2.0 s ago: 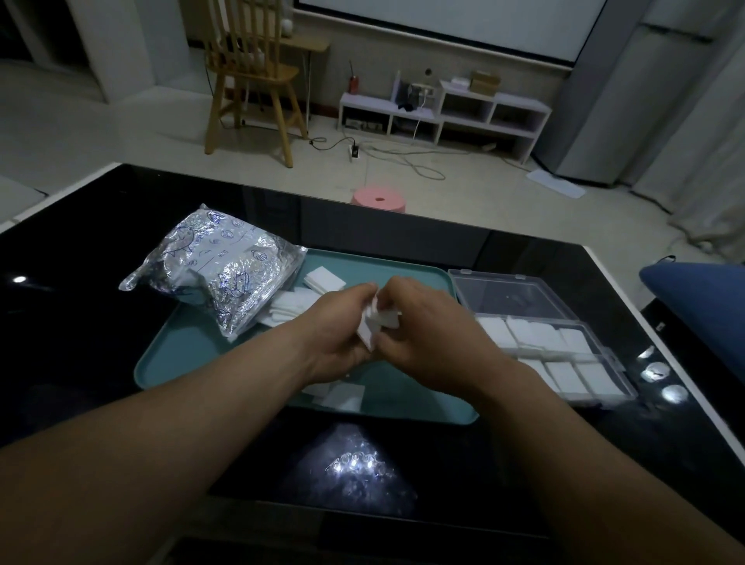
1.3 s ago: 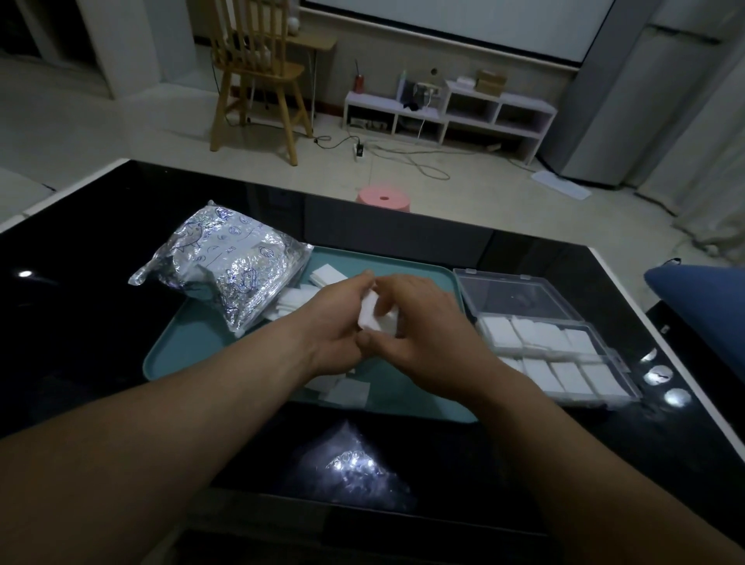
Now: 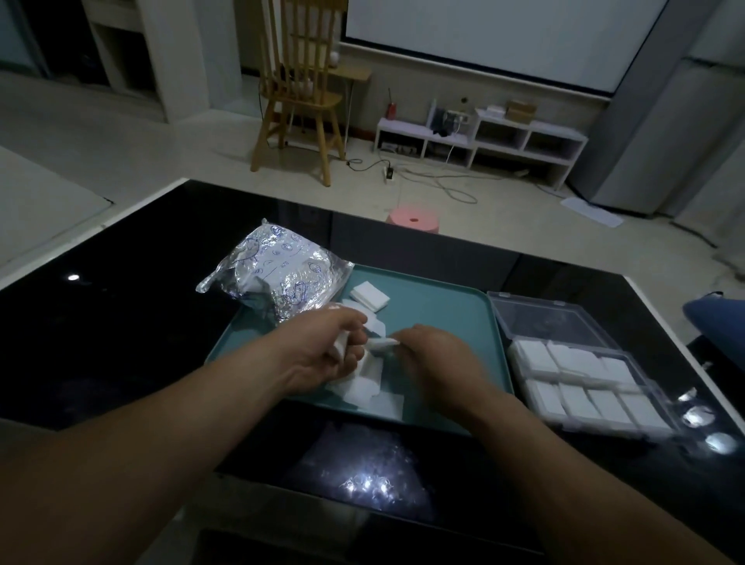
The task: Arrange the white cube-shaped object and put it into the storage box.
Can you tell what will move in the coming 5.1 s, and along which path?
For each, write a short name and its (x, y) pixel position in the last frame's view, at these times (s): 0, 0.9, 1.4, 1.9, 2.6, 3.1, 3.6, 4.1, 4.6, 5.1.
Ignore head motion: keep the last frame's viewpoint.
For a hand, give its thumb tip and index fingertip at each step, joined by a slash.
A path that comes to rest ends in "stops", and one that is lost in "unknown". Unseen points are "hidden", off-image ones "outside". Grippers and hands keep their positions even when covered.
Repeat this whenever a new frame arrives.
stack of white cotton pads: (340, 341) (412, 345) (423, 330) (442, 345) (518, 382) (533, 347) (579, 348) (649, 355) (632, 367) (635, 366)
left hand: (363, 328)/(369, 322) (422, 335)/(432, 320) (431, 295)/(433, 307) (453, 298)/(466, 332) (519, 321)/(547, 367) (510, 328)/(533, 334) (557, 349)/(570, 332) (606, 379)/(591, 377) (603, 377)/(597, 365) (557, 359)/(550, 332)
right hand: (398, 349)/(393, 350) (446, 321)/(439, 341) (433, 326)/(446, 337) (418, 364)/(449, 348) (477, 395)/(510, 371) (518, 359)/(532, 357) (572, 353)/(568, 350) (647, 355)/(652, 350) (640, 370)/(639, 358) (651, 359)/(633, 350)

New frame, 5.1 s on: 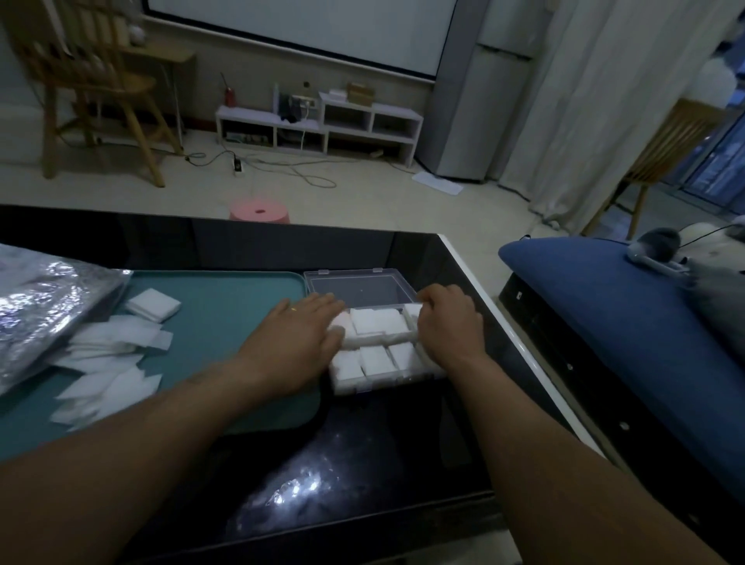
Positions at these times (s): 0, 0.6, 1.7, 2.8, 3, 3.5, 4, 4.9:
stack of white cotton pads: (102, 394) (102, 394) (131, 361) (132, 347) (134, 350) (125, 357) (115, 369) (63, 377)
left hand: (340, 327)/(342, 301) (44, 385)/(66, 360) (112, 351)/(128, 349) (141, 313)/(186, 320) (145, 310)/(193, 329) (151, 297)/(185, 324) (140, 289)/(162, 327) (103, 337)/(96, 335)
right hand: (429, 304)/(420, 300) (149, 377)/(166, 362) (137, 374)/(145, 340) (127, 376)/(148, 335) (139, 364)/(151, 332) (101, 395)/(152, 363) (108, 399)/(139, 357) (142, 373)/(159, 369)

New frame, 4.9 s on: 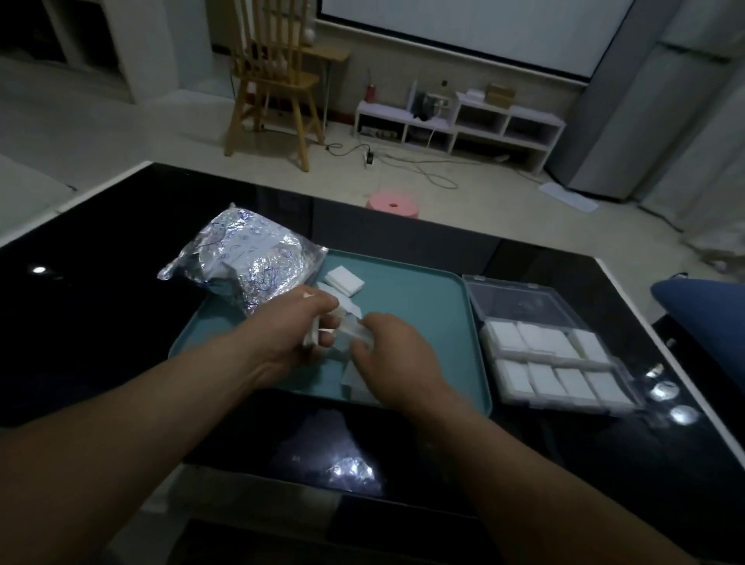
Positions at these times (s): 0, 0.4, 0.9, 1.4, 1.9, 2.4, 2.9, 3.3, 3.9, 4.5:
stack of white cotton pads: (312, 330) (373, 319) (407, 330) (406, 325) (404, 321) (439, 327) (473, 356) (495, 360) (564, 335) (526, 375)
left hand: (339, 304)/(336, 302) (407, 326)/(392, 325) (427, 333)/(416, 337) (420, 341)/(419, 339) (421, 331)/(413, 326) (452, 292)/(462, 307) (493, 308)/(516, 334) (495, 297)/(535, 340) (508, 330)/(508, 314) (507, 383)/(513, 354)
right hand: (356, 340)/(363, 339) (416, 304)/(390, 315) (456, 311)/(450, 316) (462, 348)/(433, 350) (442, 351)/(432, 339) (433, 347)/(450, 310) (461, 375)/(484, 341) (475, 384)/(501, 351) (563, 339)/(575, 336) (530, 376)/(539, 378)

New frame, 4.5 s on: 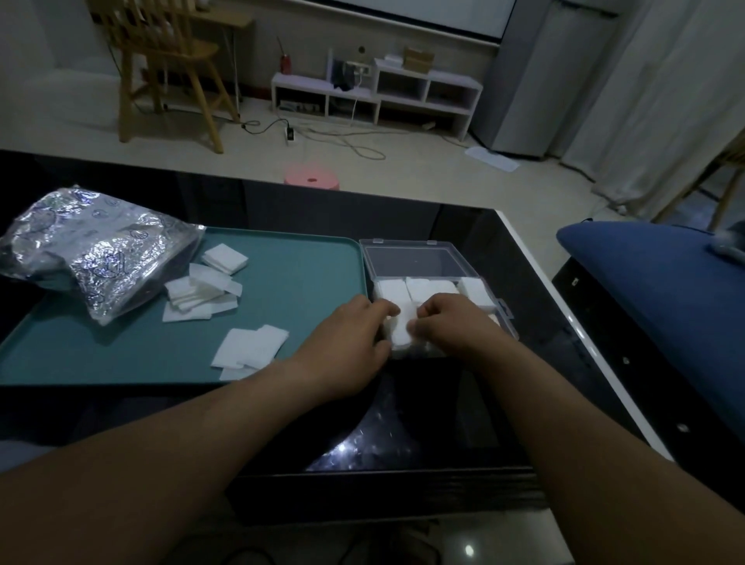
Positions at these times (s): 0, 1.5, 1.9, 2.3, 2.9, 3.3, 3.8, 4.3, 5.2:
stack of white cotton pads: (249, 348) (244, 342) (237, 314) (219, 322) (176, 312) (180, 307) (169, 308) (168, 318) (270, 304)
small stack of white cotton pads: (225, 259) (225, 259) (225, 259) (225, 259) (225, 259) (225, 259) (223, 258) (260, 262) hidden
left hand: (387, 338)/(394, 309) (223, 342)/(230, 324) (227, 312)/(216, 327) (234, 311)/(248, 316) (183, 326)/(222, 282) (219, 313)/(213, 307) (180, 297)/(189, 287) (194, 282)/(191, 268) (299, 255)/(331, 281)
right hand: (413, 328)/(419, 329) (275, 337)/(288, 337) (260, 304)/(265, 308) (242, 294)/(246, 295) (256, 346)/(263, 328) (230, 316)/(230, 319) (235, 257)/(236, 257) (248, 268)/(270, 266) (262, 337)/(288, 304)

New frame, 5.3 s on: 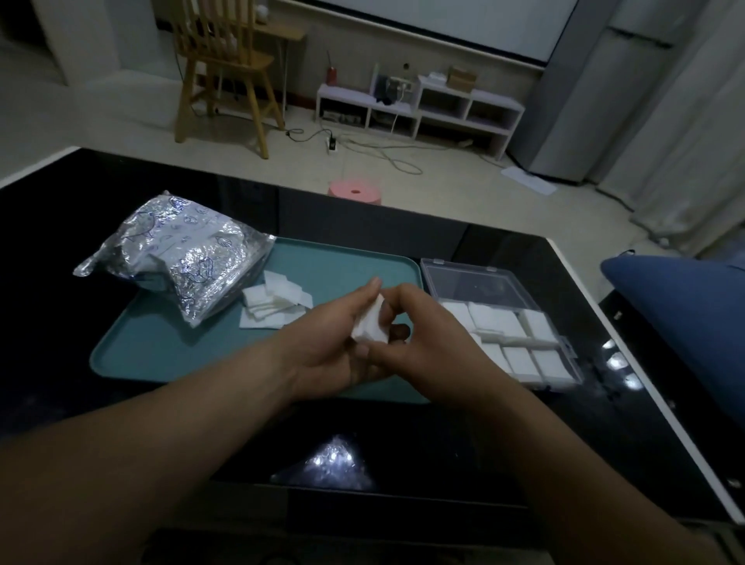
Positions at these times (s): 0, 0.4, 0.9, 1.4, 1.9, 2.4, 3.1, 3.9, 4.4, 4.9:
stack of white cotton pads: (370, 323) (360, 344) (367, 343) (338, 308) (517, 299) (497, 352) stops
bunch of white cotton pads: (274, 301) (274, 301) (274, 301) (274, 301) (274, 301) (274, 301) (274, 301) (289, 327) (328, 332) (316, 282)
left hand: (385, 279)/(412, 308) (370, 287)/(386, 314) (374, 284)/(405, 317) (334, 290)/(360, 293) (447, 319)/(453, 289) (480, 385)/(472, 368) (369, 346)/(360, 335) (273, 343)/(264, 335) (323, 339)/(316, 318) (304, 287)/(311, 276)
right hand: (359, 347)/(386, 323) (348, 366)/(374, 336) (352, 363)/(378, 330) (340, 322)/(347, 316) (515, 310)/(528, 302) (508, 358)/(510, 357) (434, 314)/(440, 321) (299, 326)/(294, 311) (334, 336)/(331, 322) (377, 301)/(368, 311)

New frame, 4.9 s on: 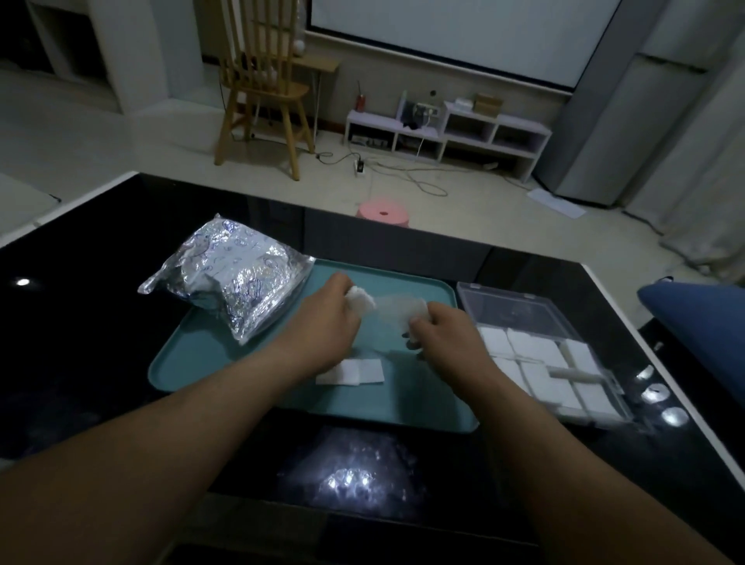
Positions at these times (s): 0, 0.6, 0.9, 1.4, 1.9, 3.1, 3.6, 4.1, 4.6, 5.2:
bunch of white cotton pads: (360, 302) (355, 319) (352, 331) (365, 321) (362, 323) (369, 331) (423, 343) (469, 347) (524, 341) (565, 337)
left hand: (348, 307)/(355, 296) (359, 306)/(369, 301) (359, 317)/(367, 319) (366, 304)/(388, 303) (373, 285)/(377, 299) (397, 300)/(406, 299) (449, 284)/(479, 328) (487, 303)/(527, 333) (530, 355)/(544, 333) (555, 338)/(559, 305)
right hand: (418, 323)/(409, 332) (412, 308)/(415, 318) (405, 316)/(413, 324) (385, 323)/(392, 332) (385, 322)/(377, 331) (375, 329)/(394, 305) (415, 373)/(443, 337) (469, 381)/(493, 344) (537, 356)/(531, 357) (596, 341)/(588, 339)

